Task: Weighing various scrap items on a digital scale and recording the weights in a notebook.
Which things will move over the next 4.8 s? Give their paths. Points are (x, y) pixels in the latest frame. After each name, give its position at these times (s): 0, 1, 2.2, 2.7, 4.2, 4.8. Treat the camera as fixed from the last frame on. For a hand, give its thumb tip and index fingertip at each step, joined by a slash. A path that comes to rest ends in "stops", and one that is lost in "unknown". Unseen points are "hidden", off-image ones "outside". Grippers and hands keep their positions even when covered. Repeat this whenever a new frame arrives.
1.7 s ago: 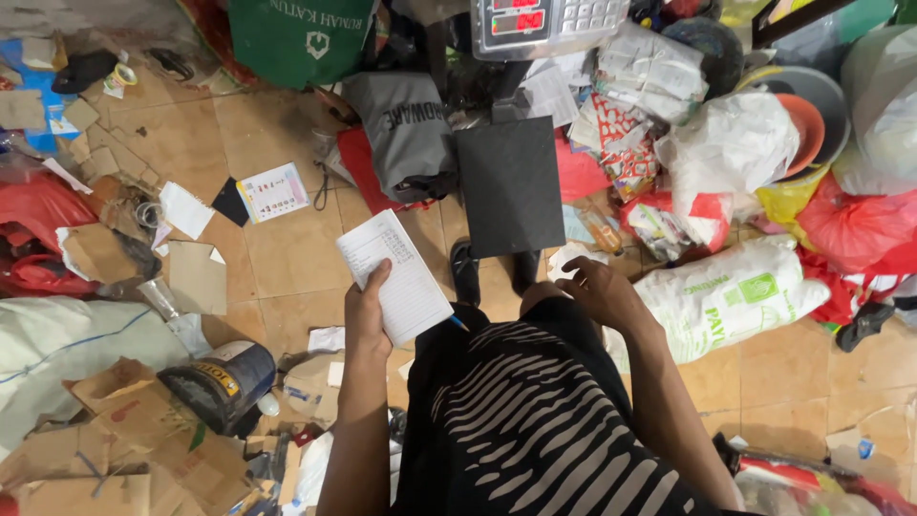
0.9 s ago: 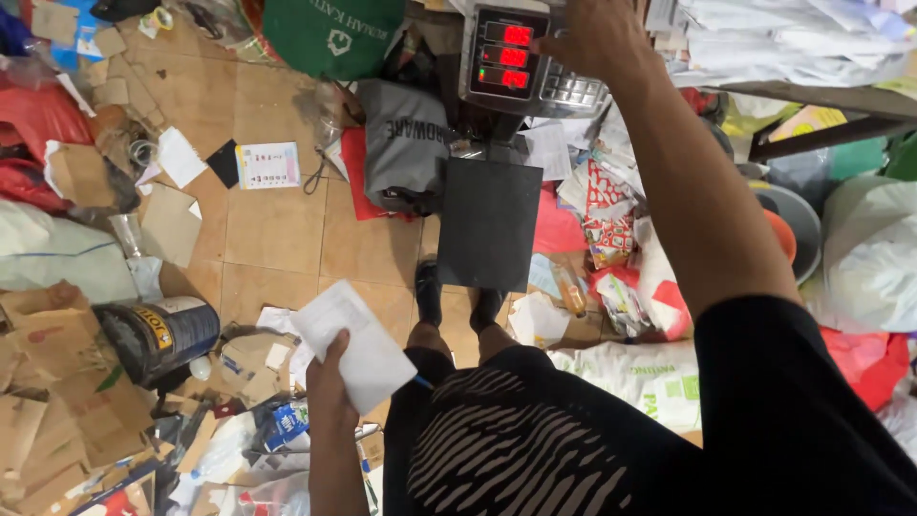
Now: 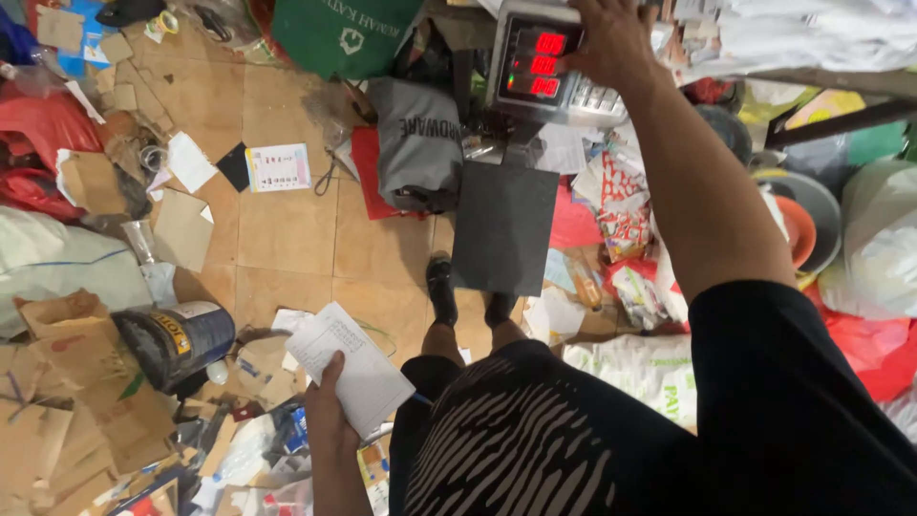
small white notebook: (350, 370) (335, 314) (456, 274) (487, 305) (261, 232) (203, 264)
blue pen: (421, 398) (400, 362) (505, 336) (548, 358) (319, 257) (274, 273)
white cartoon-printed plastic bag of books: hidden hidden outside outside hidden (301, 131)
left hand: (337, 357)/(340, 350) (324, 301)/(333, 295) (452, 260)/(455, 254) (482, 291)/(484, 289) (244, 218)/(263, 225) (184, 250)/(202, 251)
right hand: (557, 75)/(569, 7) (561, 321)/(594, 301) (629, 373)/(659, 371) (630, 282)/(628, 276) unknown

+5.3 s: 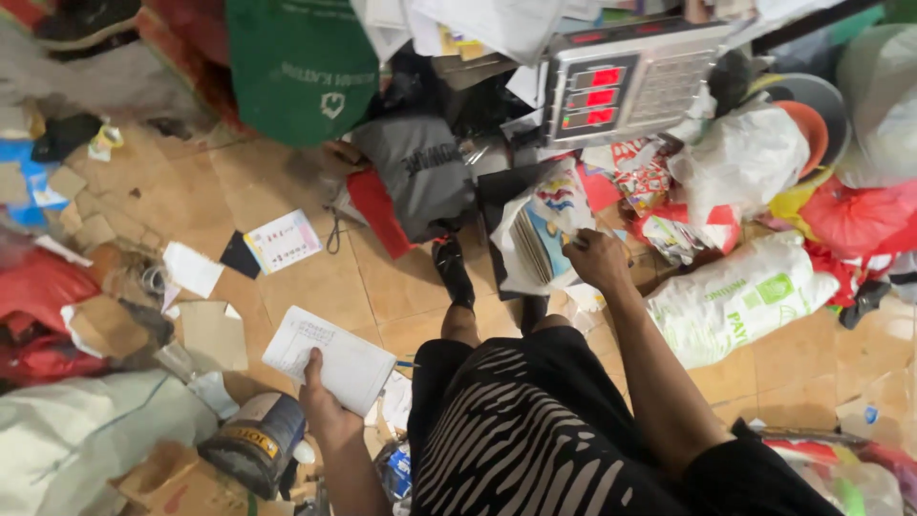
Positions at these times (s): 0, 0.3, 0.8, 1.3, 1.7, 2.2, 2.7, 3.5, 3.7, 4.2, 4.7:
small white notebook: (330, 360) (340, 362) (362, 370) (428, 321) (475, 326) (506, 334) (501, 365) (491, 363) stops
blue pen: (407, 364) (417, 369) (439, 378) (500, 349) (546, 353) (578, 354) (578, 368) (568, 364) stops
white cartoon-printed plastic bag of books: (545, 226) (562, 213) (563, 225) stops
left hand: (314, 352)/(320, 341) (324, 356)/(329, 347) (351, 361)/(345, 349) (425, 312)/(419, 299) (469, 321)/(461, 308) (504, 330)/(492, 315) (497, 366)/(483, 344) (487, 365)/(474, 341) stops
right hand: (565, 243)/(577, 242) (551, 242)/(561, 236) (540, 252)/(539, 248) (608, 303)/(603, 306) (632, 311)/(625, 311) (652, 253)/(643, 251) (715, 111)/(726, 84) (721, 100)/(722, 87) stops

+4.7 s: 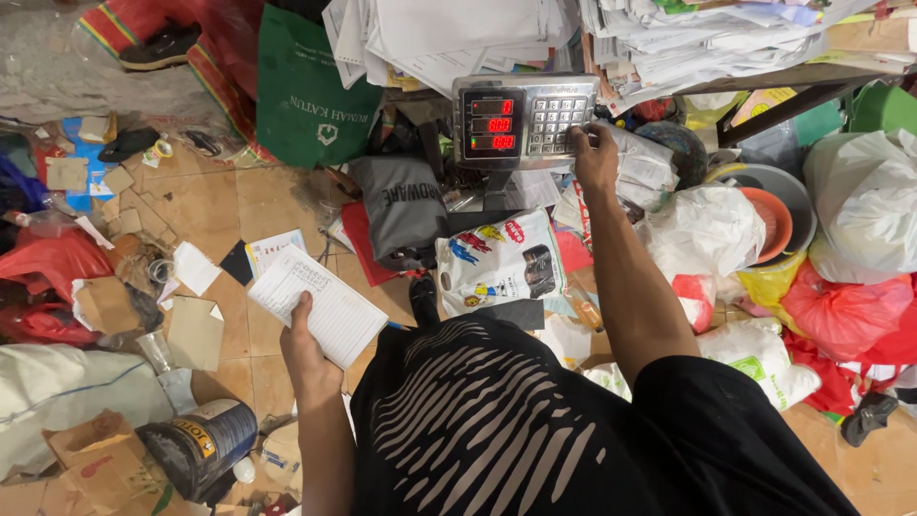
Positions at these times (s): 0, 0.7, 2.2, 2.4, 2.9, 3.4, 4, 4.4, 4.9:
small white notebook: (317, 305) (326, 312) (329, 310) (369, 300) (393, 286) (364, 274) (334, 298) (350, 311) (444, 278)
blue pen: (396, 325) (399, 339) (384, 352) (418, 355) (432, 332) hidden hidden hidden hidden
white cartoon-printed plastic bag of books: (500, 262) (493, 263) (501, 268) (493, 276) (437, 281) (420, 292) (392, 274) (409, 289) (464, 262)
left hand: (304, 297)/(313, 289) (313, 302)/(322, 298) (320, 295)/(329, 294) (359, 287)/(370, 288) (380, 268)/(402, 269) (352, 260)/(370, 260) (318, 287)/(329, 279) (335, 301)/(347, 291) (436, 262)/(445, 259)
right hand: (577, 129)/(586, 127) (537, 263)/(536, 259) (502, 283)/(505, 286) (501, 285)/(501, 288) (412, 333)/(409, 310) (454, 261)/(455, 254) (569, 129)/(576, 130) (563, 136)/(569, 137) (473, 306)/(462, 291)

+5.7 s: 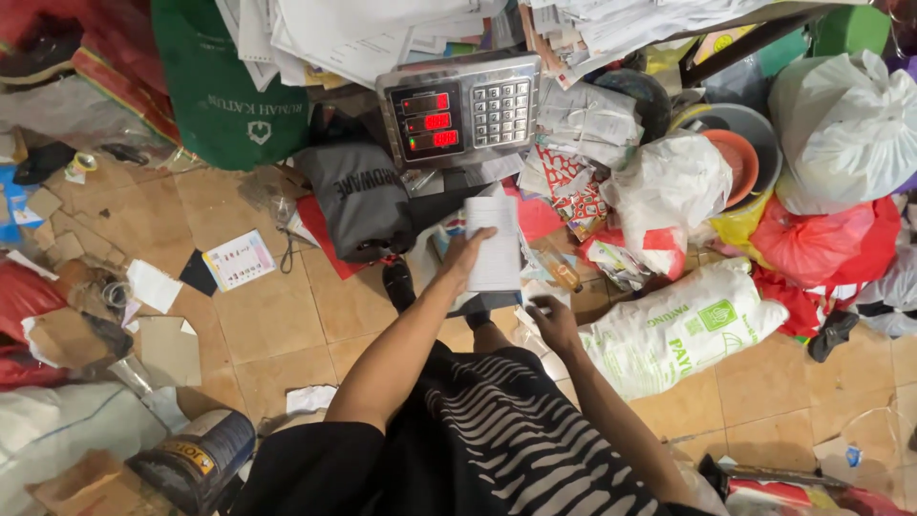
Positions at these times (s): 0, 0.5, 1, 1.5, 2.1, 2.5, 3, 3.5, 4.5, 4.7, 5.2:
small white notebook: (493, 244) (445, 267) (384, 320) (393, 294) (413, 259) (486, 275) (426, 334) (397, 334) (459, 233) (428, 247) (395, 314)
blue pen: hidden hidden hidden hidden hidden hidden (477, 388) (449, 386) hidden hidden hidden
white cartoon-printed plastic bag of books: (456, 251) (478, 243) (456, 244) (456, 244) (453, 229) (443, 261) (370, 337) (320, 350) (473, 240) (458, 248) (428, 272)
left hand: (492, 230)/(494, 235) (446, 258)/(446, 263) (381, 308)/(385, 311) (389, 281)/(391, 287) (409, 251)/(411, 260) (481, 264)/(480, 263) (422, 320)/(423, 312) (392, 319)/(394, 309) (457, 219)/(456, 230) (426, 234)/(420, 241) (387, 304)/(390, 305)
right hand: (531, 308)/(534, 302) (569, 358)/(570, 357) (523, 318)/(525, 316) (538, 319)/(539, 317) (580, 349)/(583, 346) (568, 320)/(568, 317) (550, 323)/(550, 325) (531, 303)/(530, 305) (597, 369)/(597, 367) (599, 370)/(599, 367) (559, 341)/(561, 340)

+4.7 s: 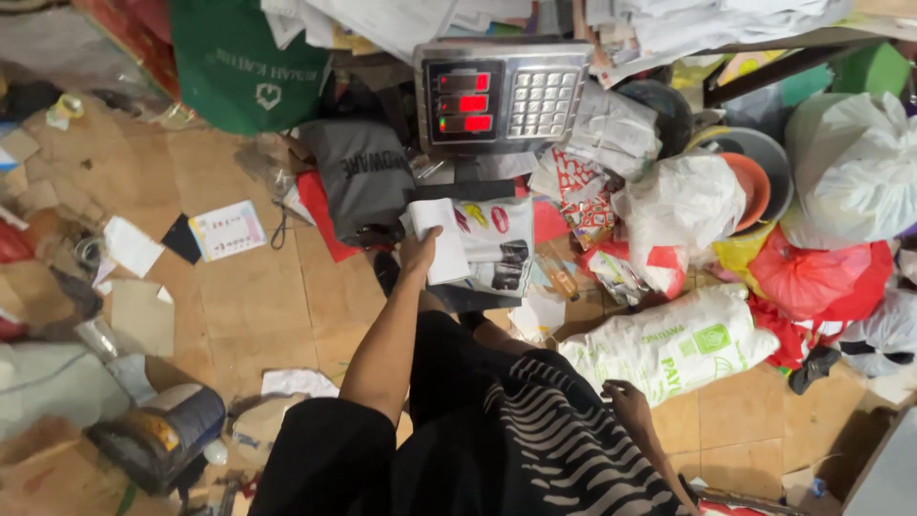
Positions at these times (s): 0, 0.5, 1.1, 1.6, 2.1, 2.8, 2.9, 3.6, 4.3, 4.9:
small white notebook: (440, 241) (400, 310) (409, 314) (411, 265) (495, 273) (296, 379) (291, 377) (452, 371) (598, 305) (412, 292)
blue pen: hidden hidden hidden hidden hidden (510, 320) (503, 317) (583, 366) (723, 411) (618, 344)
white cartoon-printed plastic bag of books: (484, 244) (496, 272) stops
left hand: (440, 227)/(431, 234) (392, 297)/(394, 300) (400, 302)/(402, 304) (412, 251)/(405, 256) (491, 265)/(503, 259) (187, 401)/(308, 322) (207, 409)/(310, 319) (450, 413)/(491, 331) (600, 343)/(619, 304) (429, 320)/(466, 263)
right hand: (605, 383)/(603, 381) (567, 350)/(567, 349) (565, 341)/(565, 338) (586, 350)/(584, 345) (529, 288)/(508, 282) (522, 302)/(514, 308) (520, 305)/(513, 308) (606, 367)/(583, 355) (709, 405)/(692, 353) (582, 309)/(596, 286)

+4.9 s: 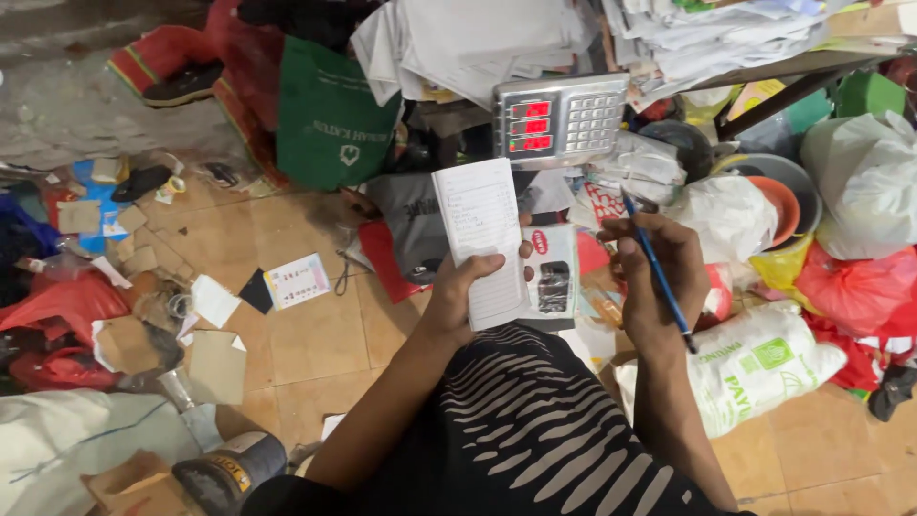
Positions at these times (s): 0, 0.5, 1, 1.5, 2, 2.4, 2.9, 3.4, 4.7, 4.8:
small white notebook: (483, 244) (466, 285) (457, 286) (460, 275) (519, 247) (556, 267) (585, 287) (585, 285) (501, 218) (486, 217)
blue pen: (658, 269) (539, 297) (500, 325) (518, 316) (595, 304) (644, 312) (669, 344) (685, 342) (585, 268) (565, 269)
left hand: (499, 261)/(524, 221) (470, 306)/(490, 289) (420, 259)/(477, 263) (423, 245)/(486, 252) (488, 222)/(540, 219) (523, 243)/(576, 239) (554, 258)/(606, 255) (553, 265)/(607, 256) (492, 234)/(505, 238) (472, 234)/(487, 243)
right hand: (624, 243)/(633, 226) (507, 285)/(501, 270) (480, 304)/(475, 290) (493, 294)/(489, 279) (564, 286)/(562, 267) (612, 299)/(603, 283) (650, 329)/(644, 318) (644, 310)/(651, 295) (533, 245)/(533, 237) (518, 245)/(517, 237)

